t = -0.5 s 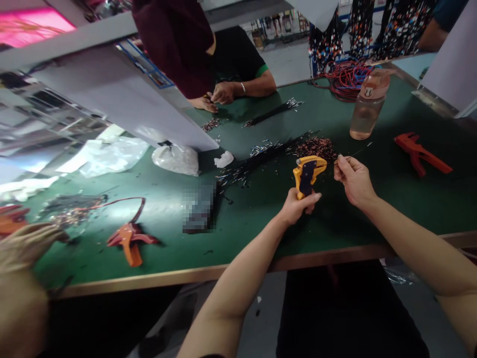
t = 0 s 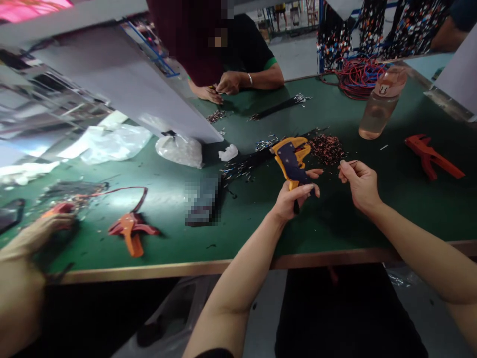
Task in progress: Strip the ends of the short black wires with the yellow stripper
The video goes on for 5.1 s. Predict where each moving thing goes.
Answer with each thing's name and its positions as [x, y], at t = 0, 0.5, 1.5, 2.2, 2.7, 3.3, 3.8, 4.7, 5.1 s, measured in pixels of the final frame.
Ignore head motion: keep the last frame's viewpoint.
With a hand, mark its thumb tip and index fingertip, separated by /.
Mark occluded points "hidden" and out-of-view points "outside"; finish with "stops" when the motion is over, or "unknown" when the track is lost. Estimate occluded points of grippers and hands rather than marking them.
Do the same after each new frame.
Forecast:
yellow and navy wire stripper: [292, 166] [294, 163] [307, 171] [298, 167] [305, 171] [314, 178] [313, 179] [291, 165] [306, 171]
short black wire: [364, 156] [358, 168] [358, 186] [360, 185] [375, 157] [364, 159] [361, 161] [371, 158] [366, 179]
left hand: [312, 187]/[315, 178] [311, 184]/[316, 172] [323, 194]/[321, 187] [321, 182]/[306, 194] [317, 196]/[323, 184] [324, 205]/[328, 192] [326, 202]/[324, 199] [309, 183]/[310, 180] [323, 195]/[322, 186]
right hand: [339, 160]/[339, 171] [332, 171]/[332, 176] [328, 181]/[326, 187] [329, 181]/[326, 187] [357, 152]/[353, 161] [346, 157]/[347, 165] [343, 158]/[346, 168] [348, 155]/[348, 163] [337, 174]/[335, 177]

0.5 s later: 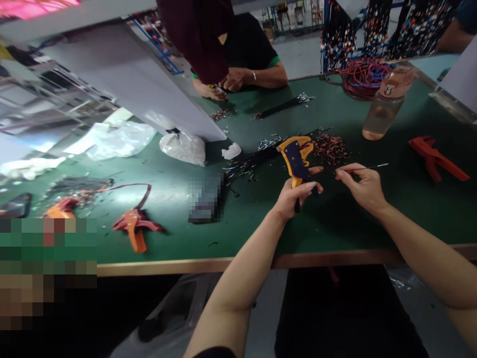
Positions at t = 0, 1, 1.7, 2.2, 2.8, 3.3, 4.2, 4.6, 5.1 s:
yellow and navy wire stripper: [297, 163] [310, 171] [302, 166] [309, 171] [318, 178] [317, 179] [295, 165] [310, 170] [312, 171]
short black wire: [362, 169] [363, 187] [364, 186] [380, 158] [368, 160] [365, 162] [376, 159] [371, 180] [358, 196]
left hand: [315, 184]/[320, 172] [326, 195]/[324, 187] [325, 182]/[309, 194] [321, 196]/[326, 185] [327, 205]/[332, 193] [330, 202]/[328, 200] [313, 183]/[314, 180] [326, 196]/[326, 186] [327, 196]/[327, 188]
right hand: [336, 171]/[336, 177] [332, 182]/[329, 187] [333, 181]/[330, 188] [361, 153]/[357, 162] [351, 158]/[351, 166] [347, 159]/[350, 168] [352, 155]/[352, 164] [341, 174]/[339, 178] [332, 184]/[332, 187]

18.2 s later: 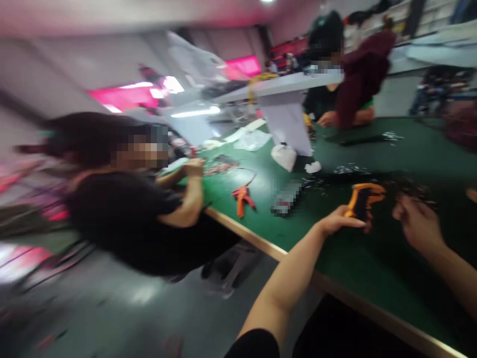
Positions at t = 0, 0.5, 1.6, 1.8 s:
left hand: [368, 228]/[372, 219] [366, 227]/[369, 219] [381, 222]/[367, 224] [378, 225]/[372, 221]

